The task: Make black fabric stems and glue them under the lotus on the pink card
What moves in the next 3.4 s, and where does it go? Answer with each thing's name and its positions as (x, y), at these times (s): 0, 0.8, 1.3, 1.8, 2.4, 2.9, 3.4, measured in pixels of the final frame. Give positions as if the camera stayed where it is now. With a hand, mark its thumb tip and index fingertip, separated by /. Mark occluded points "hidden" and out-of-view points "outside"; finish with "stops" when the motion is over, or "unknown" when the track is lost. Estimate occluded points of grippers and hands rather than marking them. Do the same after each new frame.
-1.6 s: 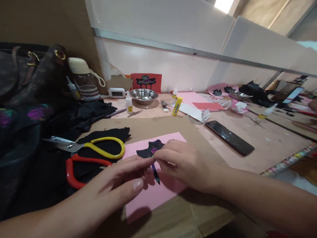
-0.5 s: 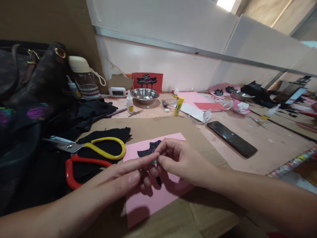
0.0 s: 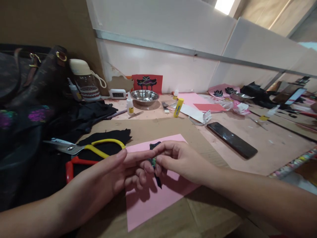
left hand: (129, 146)/(158, 154) (128, 154)/(146, 143) (134, 178)/(149, 150) (126, 151)/(148, 144) (148, 199)/(129, 229) unknown
right hand: (155, 163)/(151, 158) (155, 158)/(152, 157) (159, 162)/(155, 167) (159, 156)/(153, 155) (190, 180)/(209, 184) (166, 132)/(165, 136) (164, 132)/(173, 149)

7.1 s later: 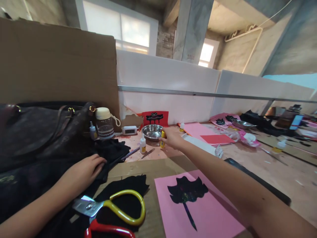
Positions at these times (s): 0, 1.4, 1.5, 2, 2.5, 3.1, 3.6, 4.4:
small pink paper scrap: hidden (181, 139) (181, 134) (146, 170) (148, 176) (144, 182) (143, 185) (141, 189)
left hand: (103, 164)/(106, 165) (99, 165)/(102, 164) (100, 164)/(103, 164) (104, 164)/(106, 164) (104, 163)/(106, 164) (121, 169)/(128, 165) (136, 190)/(140, 194) (135, 181)/(136, 182)
right hand: (160, 137)/(160, 133) (177, 138)/(177, 136) (177, 133)/(176, 133) (146, 171)/(142, 164) (148, 162)/(141, 166) (146, 190)/(137, 168) (141, 198)/(127, 182) (146, 179)/(148, 179)

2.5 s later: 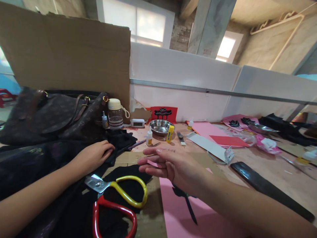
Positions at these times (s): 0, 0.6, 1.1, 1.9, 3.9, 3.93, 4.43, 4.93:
small pink paper scrap: (153, 163) (148, 169) (147, 172) (145, 175) hidden hidden hidden hidden
left hand: (112, 150)/(114, 152) (128, 154)/(134, 151) (140, 175)/(143, 180) (140, 167)/(141, 169) (136, 174)/(140, 176) stops
right hand: (154, 150)/(147, 154) (149, 176)/(143, 155) (144, 182)/(132, 167) (150, 167)/(152, 167) (221, 176)/(216, 175) (221, 176)/(216, 175) (186, 141)/(186, 136) (188, 143)/(187, 140)

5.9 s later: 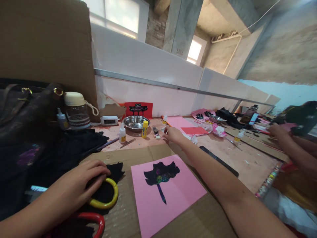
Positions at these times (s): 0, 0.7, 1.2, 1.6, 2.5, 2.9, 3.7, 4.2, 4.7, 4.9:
thin pink paper strip: hidden hidden (149, 133) (115, 180) (116, 175) (116, 175) (104, 156) (108, 157) (103, 154) (99, 150)
left hand: (106, 174)/(112, 176) (108, 174)/(112, 176) (108, 172)/(114, 169) (115, 184)/(118, 162) (112, 182)/(114, 183) (112, 183)/(114, 184) (105, 161)/(109, 165) (107, 164)/(110, 168) (104, 158)/(109, 165) (101, 156)/(105, 163)
right hand: (163, 135)/(164, 132) (161, 139)/(162, 135) (150, 131)/(151, 135) (117, 178)/(125, 179) (157, 140)/(156, 137) (156, 138)/(155, 135) (155, 137)/(155, 134) (156, 141)/(156, 137) (214, 176)/(219, 187) (150, 229)/(138, 219)

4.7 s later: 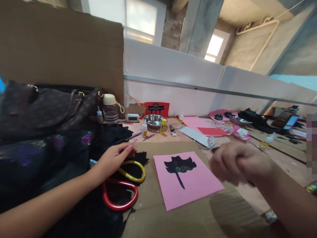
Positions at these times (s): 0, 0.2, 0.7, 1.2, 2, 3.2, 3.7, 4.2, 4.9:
red and yellow scissors: (121, 181) (121, 181) (117, 184) (129, 165) (195, 146) (198, 147) (193, 144) (192, 144) (195, 143)
pink card with black fabric lotus: (184, 177) (184, 177) (184, 177) (184, 177) (184, 177) (176, 158) (170, 169) (171, 169) (183, 156)
thin pink paper strip: (134, 142) (132, 139) (123, 127) (105, 109) (129, 137) (137, 143) (146, 156) (154, 176) (167, 153)
left hand: (136, 145)/(137, 151) (135, 142)/(135, 149) (125, 131)/(128, 138) (106, 115)/(114, 122) (130, 141)/(130, 148) (137, 149)/(138, 157) (146, 164)/(147, 171) (150, 186)/(158, 181) (167, 155)/(169, 161)
right hand: (231, 161)/(236, 176) (178, 191)/(168, 185) (122, 189)/(119, 174) (141, 170)/(126, 153) (198, 149)/(193, 141) (185, 198)/(177, 164) (190, 153)/(185, 148) (189, 146)/(189, 142) (191, 144)/(192, 140)

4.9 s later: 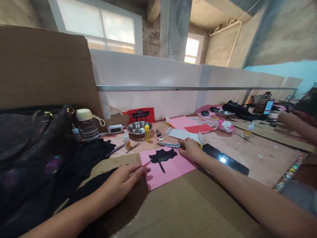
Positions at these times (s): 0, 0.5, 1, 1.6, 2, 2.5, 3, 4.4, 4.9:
thin pink paper strip: (147, 165) (130, 175) (133, 184) hidden hidden hidden hidden hidden hidden
black fabric with flower print: (45, 197) (45, 197) (45, 197) (45, 197) (45, 197) outside outside outside outside
left hand: (145, 167)/(151, 172) (130, 179)/(136, 195) (136, 188)/(140, 204) (107, 172)/(109, 174) (87, 163)/(91, 168) (104, 191)/(111, 173) (106, 183)/(110, 182) (86, 180)/(94, 174) (93, 192)/(101, 196)
right hand: (177, 147)/(178, 143) (126, 185)/(123, 192) (128, 181)/(136, 184) (128, 191)/(140, 196) (125, 197)/(138, 203) (125, 197)/(138, 203) (123, 200)/(138, 204) (125, 202)/(137, 203) (126, 203)/(138, 205)

